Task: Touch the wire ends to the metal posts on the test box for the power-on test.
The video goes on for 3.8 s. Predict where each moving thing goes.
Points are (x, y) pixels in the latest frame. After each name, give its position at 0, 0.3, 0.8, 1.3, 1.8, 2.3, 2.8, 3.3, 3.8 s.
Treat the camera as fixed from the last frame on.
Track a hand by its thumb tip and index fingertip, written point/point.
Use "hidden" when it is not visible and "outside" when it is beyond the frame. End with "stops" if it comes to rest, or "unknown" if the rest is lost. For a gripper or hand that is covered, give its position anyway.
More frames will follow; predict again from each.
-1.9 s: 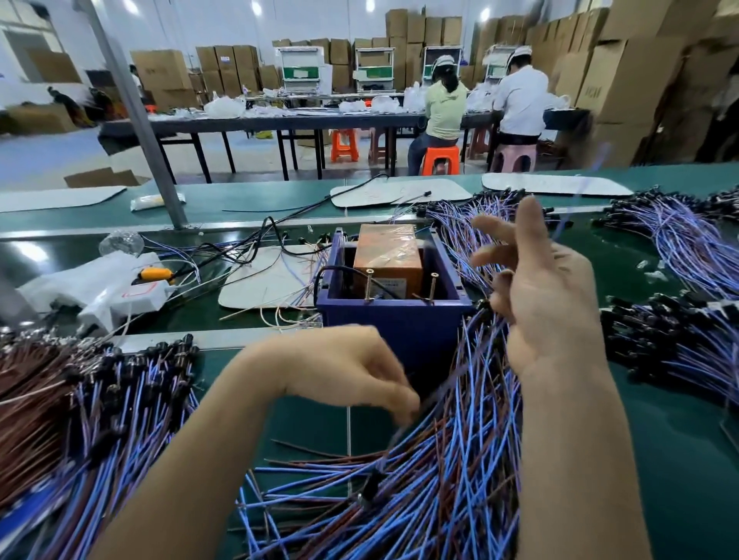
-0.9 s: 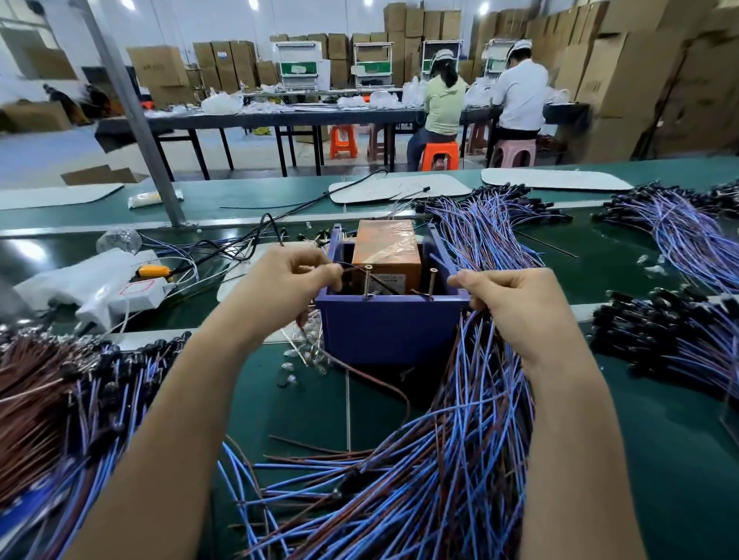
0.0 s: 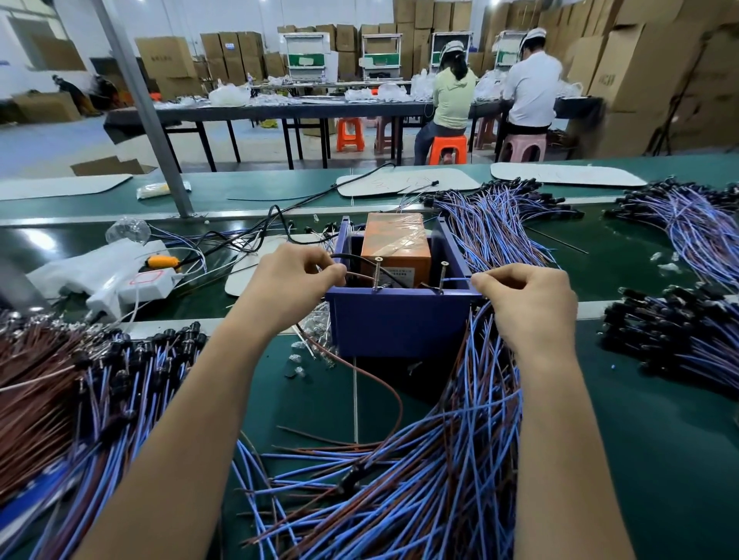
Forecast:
left hand: (343, 263)/(340, 285) (354, 265)/(351, 278) (360, 265)/(366, 265) (358, 264)/(369, 264) (356, 267)/(369, 266) (357, 269)/(368, 270) (355, 269)/(368, 270) stops
right hand: (474, 270)/(478, 279) (481, 283)/(477, 285) (498, 286)/(466, 288) (448, 272)/(445, 260) (450, 274)/(444, 273) (442, 272)/(436, 270) (442, 271)/(447, 275) (463, 270)/(459, 272) (459, 272)/(455, 274)

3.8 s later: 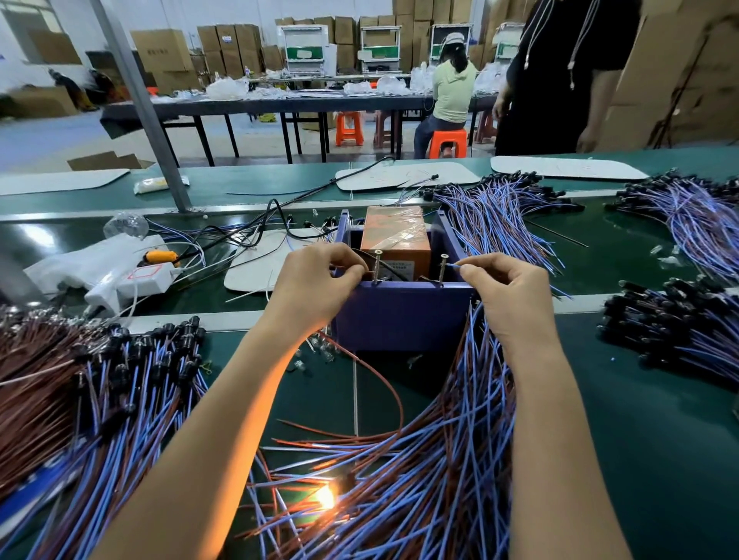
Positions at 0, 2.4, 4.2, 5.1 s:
blue and brown wire pair with black lamp socket: hidden hidden (443, 281) (464, 306)
left hand: (357, 266)/(368, 269) (217, 342)/(217, 332) (417, 242)/(437, 232) (356, 213)/(392, 221)
right hand: (459, 264)/(455, 267) (523, 329)/(487, 338) (440, 287)/(443, 288) (494, 224)/(479, 221)

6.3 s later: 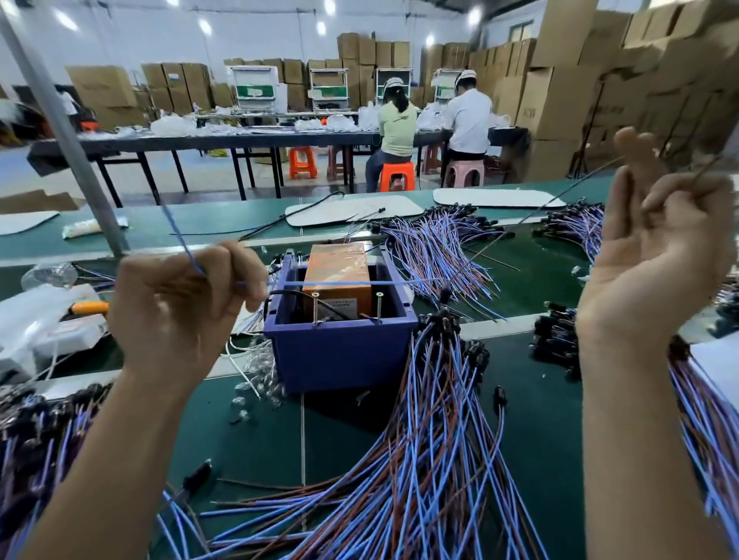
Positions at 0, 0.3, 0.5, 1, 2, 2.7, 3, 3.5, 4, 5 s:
blue and brown wire pair with black lamp socket: hidden hidden (405, 320) (393, 351) (401, 352) (387, 423) hidden hidden hidden hidden
blue and brown wire pair with black lamp socket: (179, 499) (179, 499) (179, 499) (179, 499) (179, 499) (179, 499) (179, 499) (179, 499) (184, 491) (469, 290)

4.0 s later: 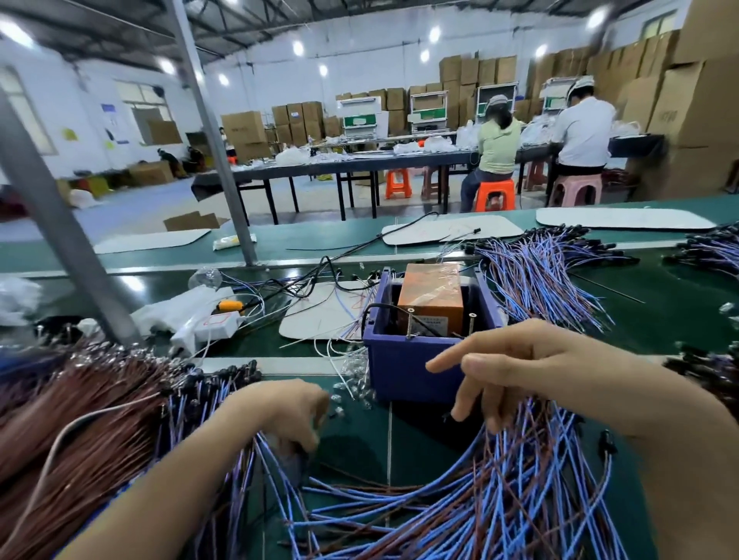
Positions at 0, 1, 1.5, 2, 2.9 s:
blue and brown wire pair with black lamp socket: (294, 462) (568, 318) (510, 342) (543, 346) (442, 476)
left hand: (310, 440)/(316, 425) (485, 400)/(507, 369) (488, 271)/(505, 273) (489, 316)/(513, 320) (388, 317)/(384, 353)
right hand: (465, 357)/(426, 367) (589, 244)/(508, 276) (491, 310)/(474, 283) (519, 279)/(515, 286) (502, 330)/(493, 331)

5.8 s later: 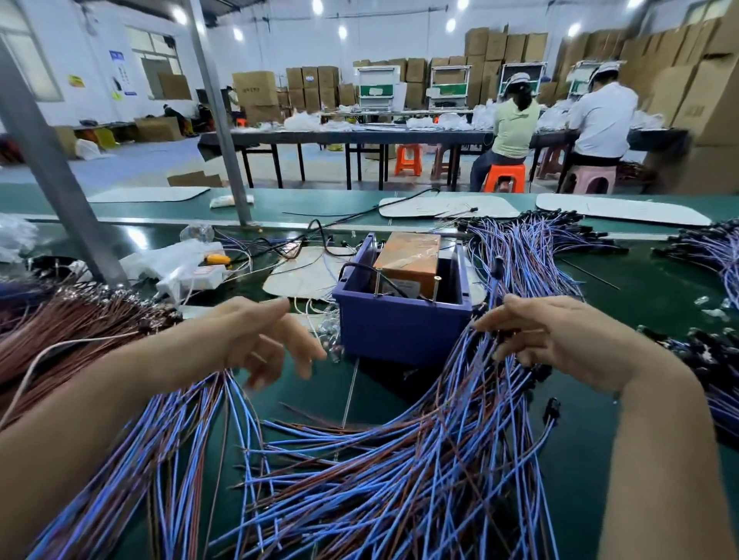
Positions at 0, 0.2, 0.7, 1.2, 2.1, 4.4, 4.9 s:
blue and brown wire pair with black lamp socket: hidden hidden (223, 376) (459, 343) (467, 331) (433, 345) (395, 409)
left hand: (294, 302)/(305, 335) (245, 354)/(236, 351) (256, 329)/(261, 306) (442, 356)/(477, 340) (442, 255)/(455, 251) (329, 219)/(353, 226) (366, 292)/(374, 313)
right hand: (498, 299)/(479, 331) (485, 321)/(476, 343) (477, 310)/(463, 329) (416, 241)/(381, 252) (444, 291)/(428, 303) (601, 232)/(578, 246) (459, 304)/(447, 320)

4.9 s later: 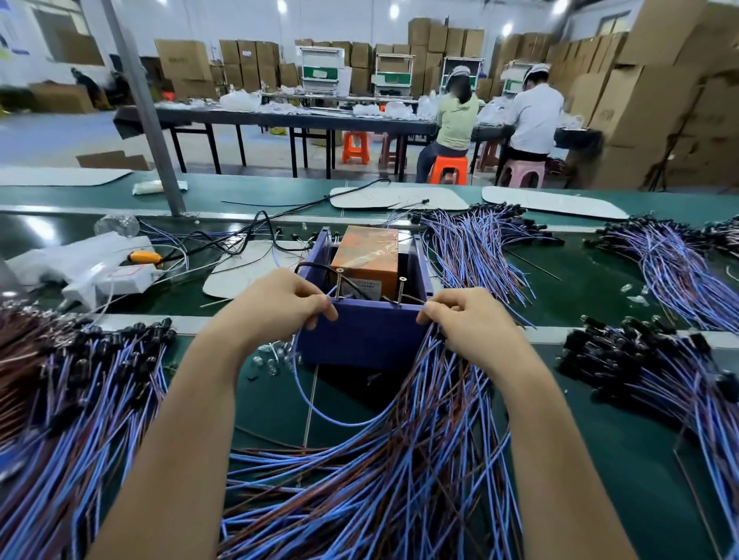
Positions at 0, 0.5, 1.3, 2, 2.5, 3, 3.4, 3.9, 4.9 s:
blue and brown wire pair with black lamp socket: (364, 423) (362, 427) (362, 427) (356, 430) (356, 430) (350, 431) (281, 470) stops
left hand: (326, 296)/(336, 319) (330, 299)/(339, 323) (320, 301)/(330, 319) (318, 302)/(328, 318) (317, 299)/(327, 314) (317, 264)/(336, 307) (252, 250)/(262, 267) (140, 433)/(157, 407) (167, 338)/(169, 316)
right hand: (426, 306)/(415, 324) (428, 303)/(415, 322) (406, 307)/(396, 328) (413, 312)/(400, 329) (418, 322)/(402, 336) (343, 309)/(325, 389) (303, 360)/(320, 404) (307, 424)/(324, 423) (302, 405)/(312, 418)

